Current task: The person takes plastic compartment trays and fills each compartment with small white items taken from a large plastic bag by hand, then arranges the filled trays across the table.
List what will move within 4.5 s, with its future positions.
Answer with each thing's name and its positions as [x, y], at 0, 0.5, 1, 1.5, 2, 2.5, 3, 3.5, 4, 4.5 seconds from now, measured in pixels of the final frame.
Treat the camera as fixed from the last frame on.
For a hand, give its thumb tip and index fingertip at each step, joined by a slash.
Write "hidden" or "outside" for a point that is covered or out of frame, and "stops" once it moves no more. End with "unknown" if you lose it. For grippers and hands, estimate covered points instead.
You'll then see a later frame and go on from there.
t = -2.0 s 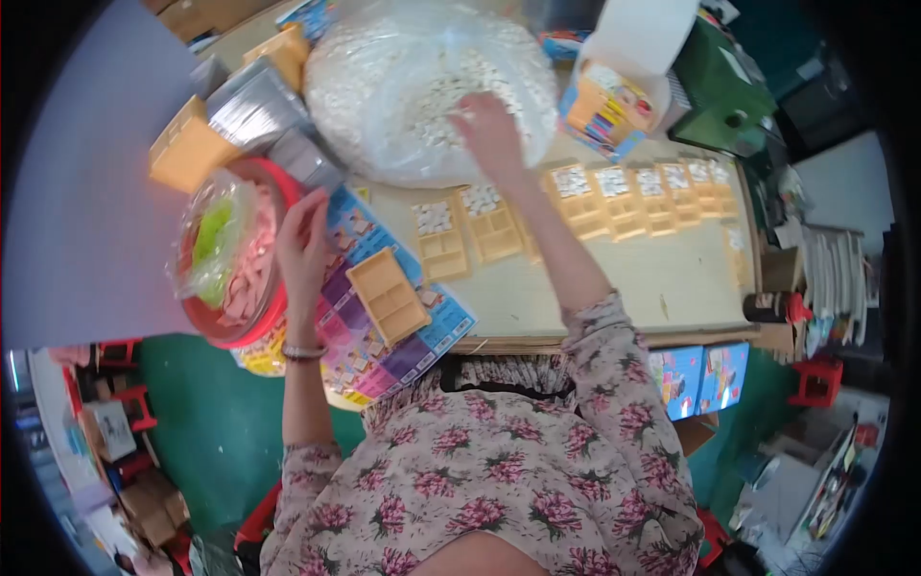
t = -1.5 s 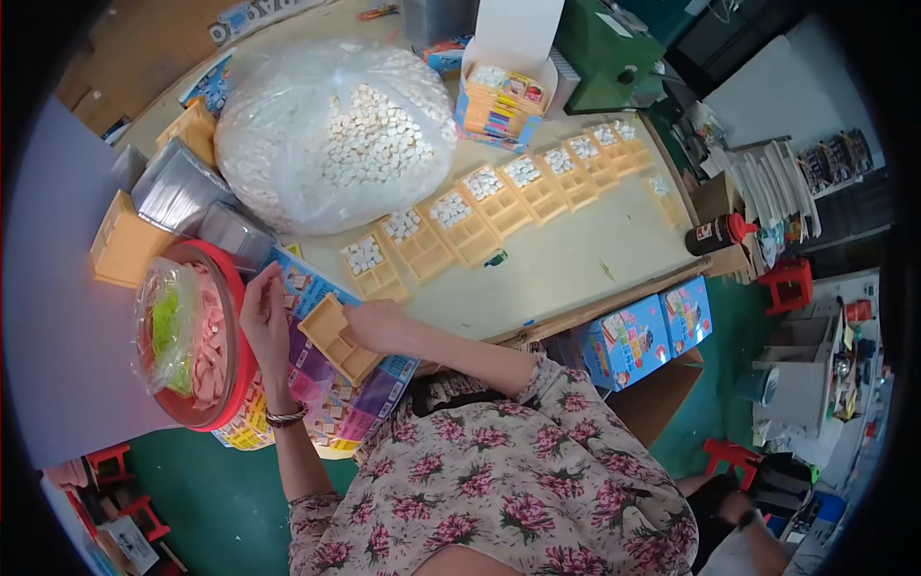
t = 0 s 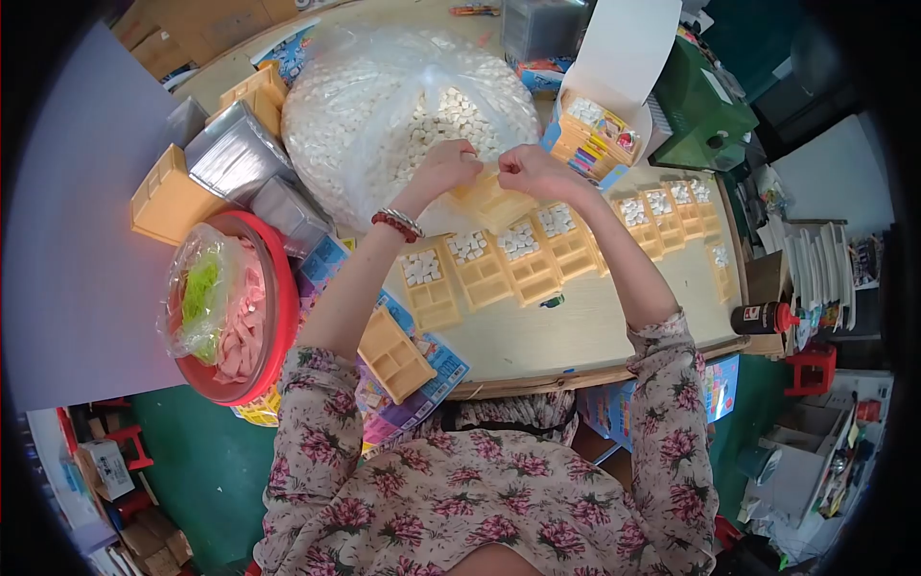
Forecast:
yellow compartment tray: [497, 199] [481, 191] [494, 181] [506, 182] [677, 274] [702, 279] stops
left hand: [479, 166]/[470, 161] [455, 143]/[460, 134] [452, 154]/[450, 138] [441, 161]/[441, 145] [436, 178]/[440, 161] [429, 181]/[432, 162] [411, 186]/[413, 169] [398, 185]/[401, 168] [365, 219]/[368, 203] [393, 177]/[398, 165]
right hand: [506, 181]/[517, 183] [499, 177]/[505, 180] [519, 174]/[523, 177] [531, 180]/[533, 182] [692, 279]/[694, 284] [717, 280]/[721, 284] [697, 286]/[701, 288] [571, 204]/[574, 202] [407, 349]/[415, 345] [419, 338]/[431, 335]

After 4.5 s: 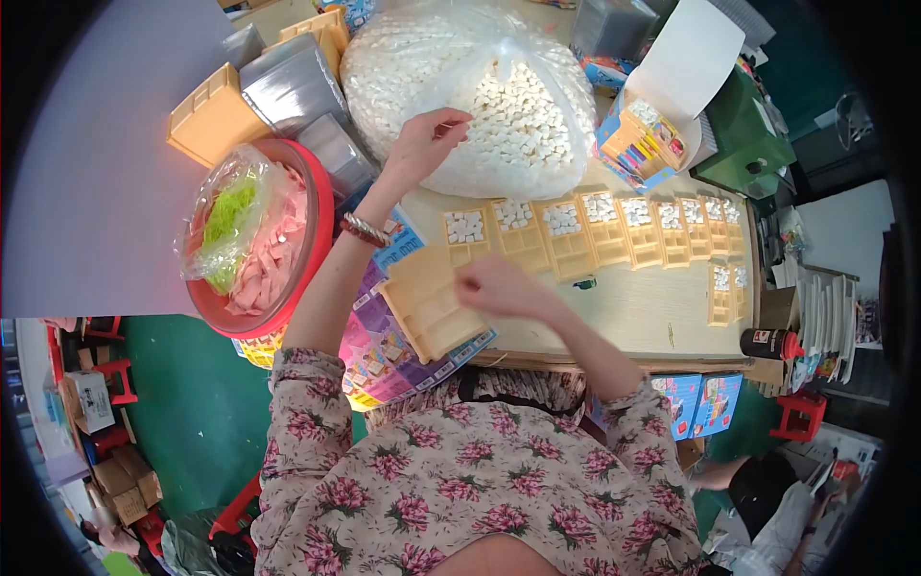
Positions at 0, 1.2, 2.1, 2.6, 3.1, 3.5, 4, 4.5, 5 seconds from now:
yellow compartment tray: [436, 292] [532, 170] [653, 289] [632, 314] [632, 314] [632, 314] [632, 314] [632, 314] [648, 313]
left hand: [462, 130]/[467, 120] [499, 100]/[500, 93] [483, 152]/[492, 142] [591, 271]/[608, 253] [544, 306]/[561, 269] [536, 302]/[552, 265] unknown
right hand: [461, 292]/[472, 291] [555, 163]/[563, 170] [671, 292]/[677, 298] [691, 311]/[694, 315] [714, 234]/[731, 226] [732, 244]/[739, 238] [744, 300]/[748, 293] [727, 302]/[743, 296] [719, 312]/[730, 312]

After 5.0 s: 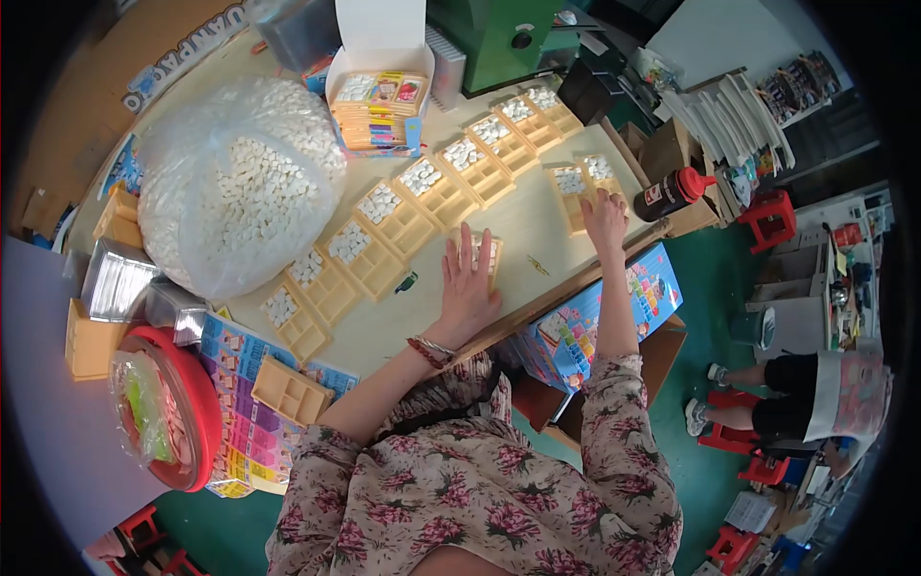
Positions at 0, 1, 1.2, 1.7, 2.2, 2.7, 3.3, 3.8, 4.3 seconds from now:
yellow compartment tray: [571, 197] [504, 256] [457, 281] stops
yellow compartment tray: [479, 269] [422, 305] [404, 319] stops
yellow compartment tray: [603, 181] [542, 230] [508, 258] stops
yellow compartment tray: [528, 122] [528, 122] [528, 122] [542, 141] [572, 194] [567, 227] [544, 236] stops
yellow compartment tray: [554, 111] [554, 111] [554, 111] [569, 132] [602, 189] [598, 213] [580, 222] stops
dark bottle with red cap: [671, 193] [671, 193] [671, 193] [671, 193] [671, 193] [671, 193] [671, 193] [652, 207] [633, 167]
left hand: [495, 290]/[485, 233] [430, 334]/[425, 282] [459, 275]/[467, 234] [505, 226]/[513, 191] [504, 217]/[503, 187] [518, 222]/[518, 190] [503, 304]/[511, 256] [500, 309]/[514, 259] [465, 334]/[473, 286]
right hand: [585, 204]/[600, 193] [541, 238]/[550, 232] [560, 149]/[564, 141] [569, 155]/[576, 153] [598, 215]/[604, 215] [599, 243]/[604, 240] [579, 251]/[589, 242] [665, 212]/[672, 173] [644, 171]/[654, 134]

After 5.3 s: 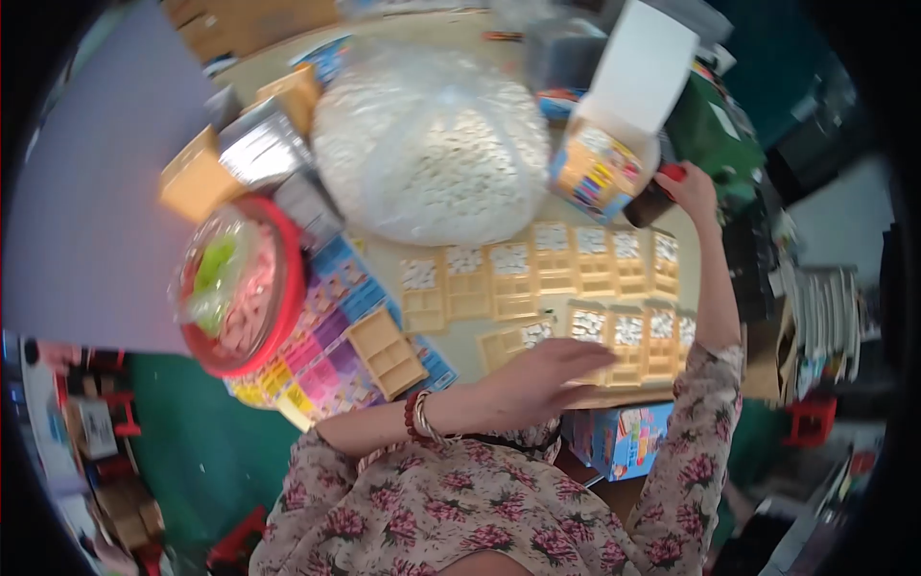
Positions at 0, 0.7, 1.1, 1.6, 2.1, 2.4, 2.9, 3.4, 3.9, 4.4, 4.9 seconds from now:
dark bottle with red cap: [655, 197] [637, 197] [540, 151] [579, 200] [569, 213] [441, 163] [298, 186] [286, 182] [298, 180] stops
stack of clear plastic lids: [308, 210] [308, 210] [308, 210] [306, 198] [315, 221] [330, 263] [335, 259] [342, 265] stops
left hand: [589, 393]/[619, 355] [322, 303]/[322, 239] [301, 228]/[309, 235] [291, 205]/[305, 206] [306, 234]/[314, 238] [327, 284]/[330, 285] [333, 286]/[339, 283] [325, 295]/[336, 286] [568, 372]/[582, 340] [515, 385]/[527, 343] [409, 393]/[401, 356]
right hand: [659, 176]/[678, 172] [656, 164]/[673, 145] [538, 123]/[559, 90] [589, 183]/[606, 144] [565, 201]/[582, 153] [392, 150]/[408, 108] [260, 193]/[271, 167] [267, 197]/[272, 167] [709, 329]/[710, 326] [681, 288]/[686, 287] [678, 288]/[682, 290]

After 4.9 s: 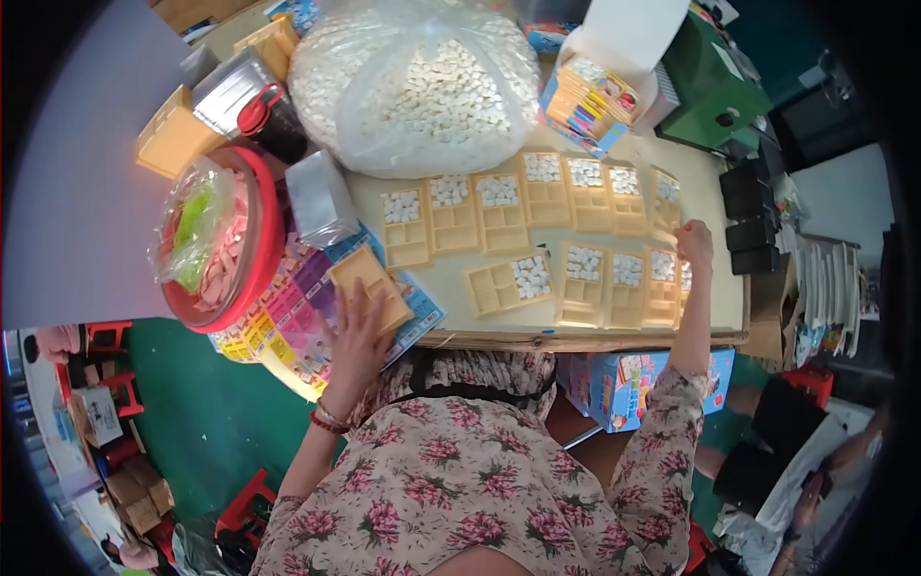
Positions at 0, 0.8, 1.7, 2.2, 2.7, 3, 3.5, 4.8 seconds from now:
yellow compartment tray: [509, 284] [509, 284] [509, 284] [512, 284] [506, 283] [510, 283] [507, 298] [544, 321]
yellow compartment tray: [666, 204] [681, 188] [429, 304] stops
stack of empty yellow trays: [370, 289] [351, 292] [344, 284] stops
left hand: [393, 335]/[383, 294] [422, 335]/[432, 300] [425, 360]/[424, 322] [431, 345]/[440, 329] [425, 344]/[433, 327] [428, 344]/[435, 327] [429, 344]/[436, 325] [582, 357]/[599, 327]
right hand: [680, 231]/[684, 234] [702, 215]/[705, 219] [452, 329]/[465, 328] [488, 329]/[490, 319] [498, 333]/[495, 326] [489, 327]/[493, 322] [504, 351]/[502, 343] [692, 304]/[698, 298]

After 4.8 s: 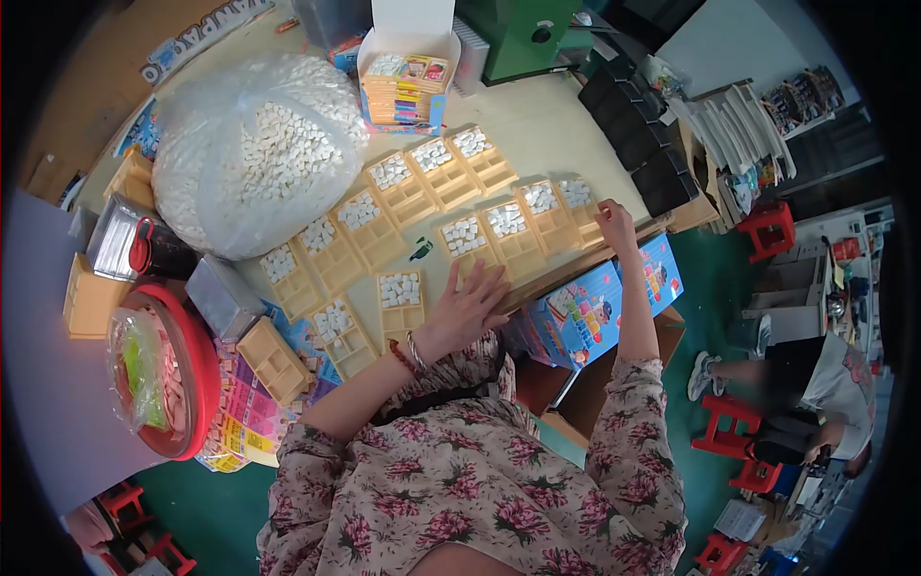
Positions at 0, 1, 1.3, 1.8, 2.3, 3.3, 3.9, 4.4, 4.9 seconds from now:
yellow compartment tray: [514, 238] [514, 238] [514, 238] [477, 254] [471, 259] [418, 258] [426, 228] [430, 194] [449, 147]
yellow compartment tray: [548, 216] [548, 216] [515, 222] [514, 225] [514, 225] [485, 248] stops
yellow compartment tray: [583, 209] [561, 216] [561, 217] [561, 217] [561, 217] [562, 219] [520, 231] stops
left hand: [504, 319]/[506, 284] [469, 316]/[467, 302] [462, 309]/[464, 297] [470, 301]/[459, 294] [457, 284]/[451, 293] [404, 287]/[400, 293] [413, 261]/[409, 269] [404, 203]/[398, 209] [422, 145]/[418, 148]
right hand: [597, 215]/[600, 207] [581, 212]/[586, 209] [518, 260]/[523, 257] [507, 259]/[514, 256] [512, 260]/[519, 260] [586, 214]/[590, 209] [525, 213]/[529, 205] [488, 165]/[490, 165] [482, 136]/[484, 138]

